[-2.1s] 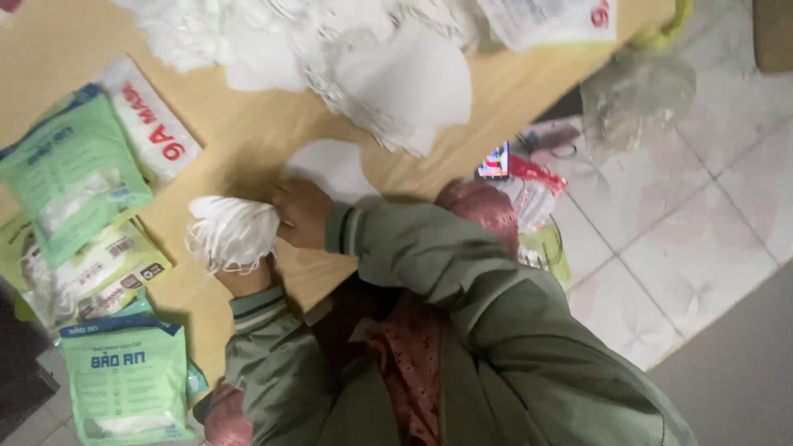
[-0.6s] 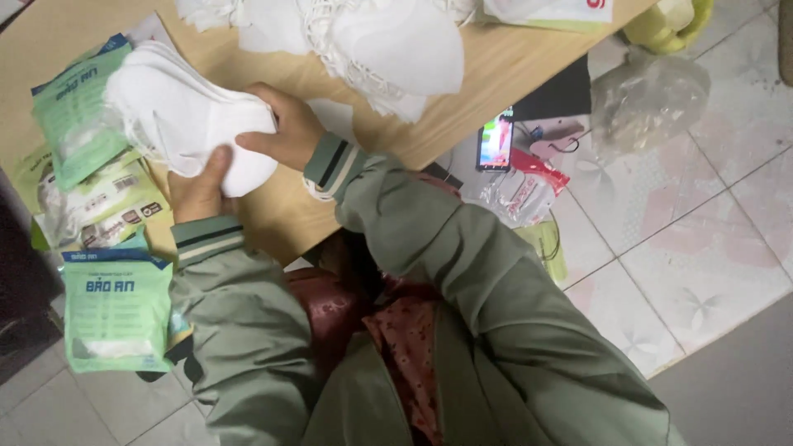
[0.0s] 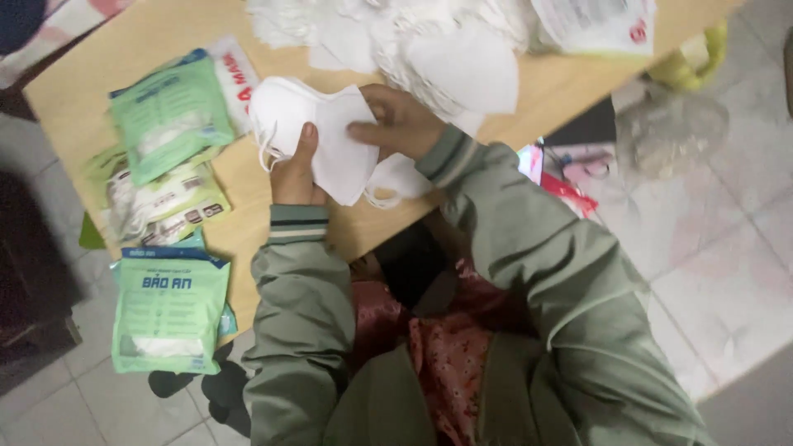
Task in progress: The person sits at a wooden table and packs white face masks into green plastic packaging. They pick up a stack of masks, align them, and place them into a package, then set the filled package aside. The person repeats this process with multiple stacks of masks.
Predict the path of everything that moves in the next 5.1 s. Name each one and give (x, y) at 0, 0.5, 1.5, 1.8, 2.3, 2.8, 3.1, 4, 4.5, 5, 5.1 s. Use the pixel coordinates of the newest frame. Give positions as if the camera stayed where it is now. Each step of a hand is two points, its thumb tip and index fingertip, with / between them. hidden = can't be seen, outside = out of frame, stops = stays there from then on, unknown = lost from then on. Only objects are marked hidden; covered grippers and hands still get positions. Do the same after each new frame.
stack of white face masks: (318, 136) (276, 136) (258, 151) (263, 153) (262, 154) (268, 155) stops
left hand: (316, 120)/(310, 132) (254, 111)/(279, 106) (230, 133)/(257, 125) (234, 133)/(260, 127) (233, 134)/(262, 124) (238, 139)/(262, 130) (235, 136)/(260, 129) (236, 136)/(261, 132) (232, 136)/(259, 129) (235, 141)/(260, 134) (236, 141)/(260, 133)
right hand: (349, 128)/(345, 99) (317, 115)/(302, 101) (300, 134)/(284, 113) (305, 139)/(295, 136) (296, 133)/(282, 105) (307, 145)/(296, 126) (302, 134)/(288, 100) (309, 127)/(295, 109) (306, 146)/(291, 119) (314, 128)/(300, 121) (313, 133)/(300, 120)

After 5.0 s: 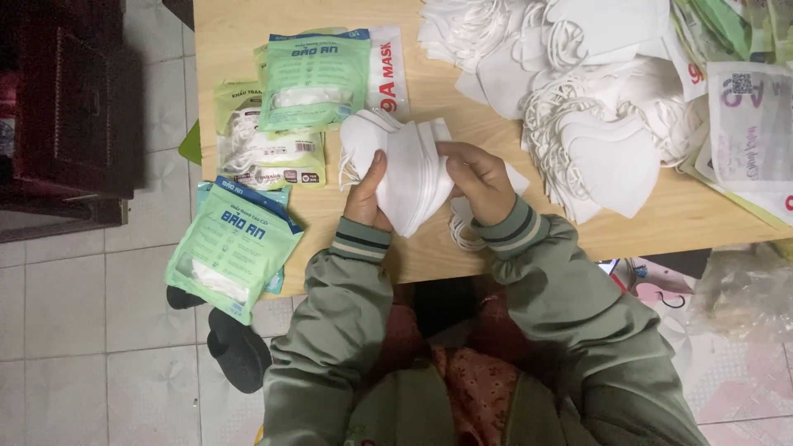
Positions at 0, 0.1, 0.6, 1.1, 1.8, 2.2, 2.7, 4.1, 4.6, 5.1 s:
stack of white face masks: (399, 168) (400, 168) (399, 168) (398, 169) (397, 170) (411, 165) (449, 95) (380, 145) (375, 129) (284, 136)
clear 9A mask bag with purple print: (752, 123) (752, 123) (752, 123) (752, 123) (752, 123) (752, 123) hidden (759, 168) (571, 158) (436, 150)
left hand: (384, 147)/(404, 146) (385, 147)/(404, 146) (384, 146)/(404, 149) (385, 144)/(406, 147) (384, 146)/(406, 148) (396, 150)/(420, 150) (461, 173)/(427, 153) (413, 167)/(379, 163) (402, 155)/(383, 156) (331, 153)/(304, 158)
right hand: (452, 162)/(440, 147) (447, 165)/(439, 145) (445, 162)/(434, 145) (443, 167)/(434, 145) (437, 175)/(430, 153) (444, 184)/(458, 126) (441, 159)/(484, 109) (693, 182)/(696, 160) (652, 164)/(657, 139) (373, 228)/(364, 202)

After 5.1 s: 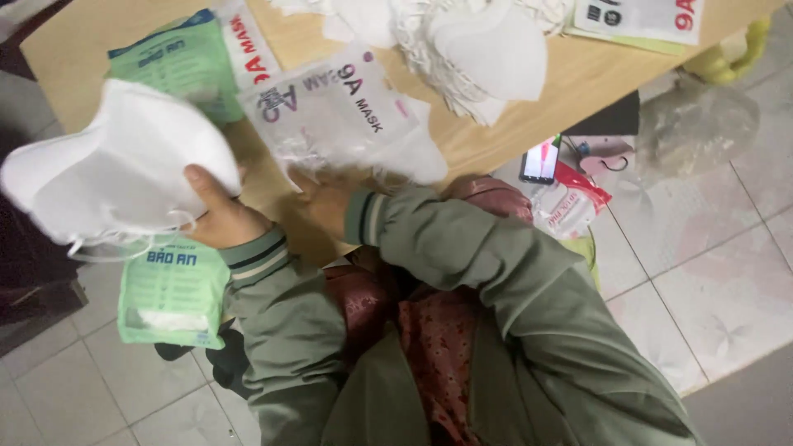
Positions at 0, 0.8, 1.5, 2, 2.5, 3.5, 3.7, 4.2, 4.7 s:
stack of white face masks: (121, 167) (296, 104) (324, 98) (334, 121) (332, 134) (328, 135) (344, 142) (332, 176) (187, 40)
clear 9A mask bag with purple print: (327, 116) (393, 89) (377, 78) (337, 146) (337, 119) (304, 129) (340, 138) (326, 176) (177, 39)
left hand: (179, 166)/(168, 180) (349, 150)/(350, 145) (328, 129)/(324, 126) (288, 128)/(281, 130) (320, 127)/(312, 115) (393, 154)/(392, 129) (421, 157)/(425, 131) (308, 189)/(251, 150) (184, 74)/(158, 75)
right hand: (302, 218)/(282, 196) (346, 129)/(351, 102) (361, 121)/(362, 88) (369, 117)/(355, 85) (373, 133)/(356, 106) (394, 99)/(376, 101) (390, 117)/(372, 118) (365, 122)/(354, 111) (400, 60)/(395, 51)

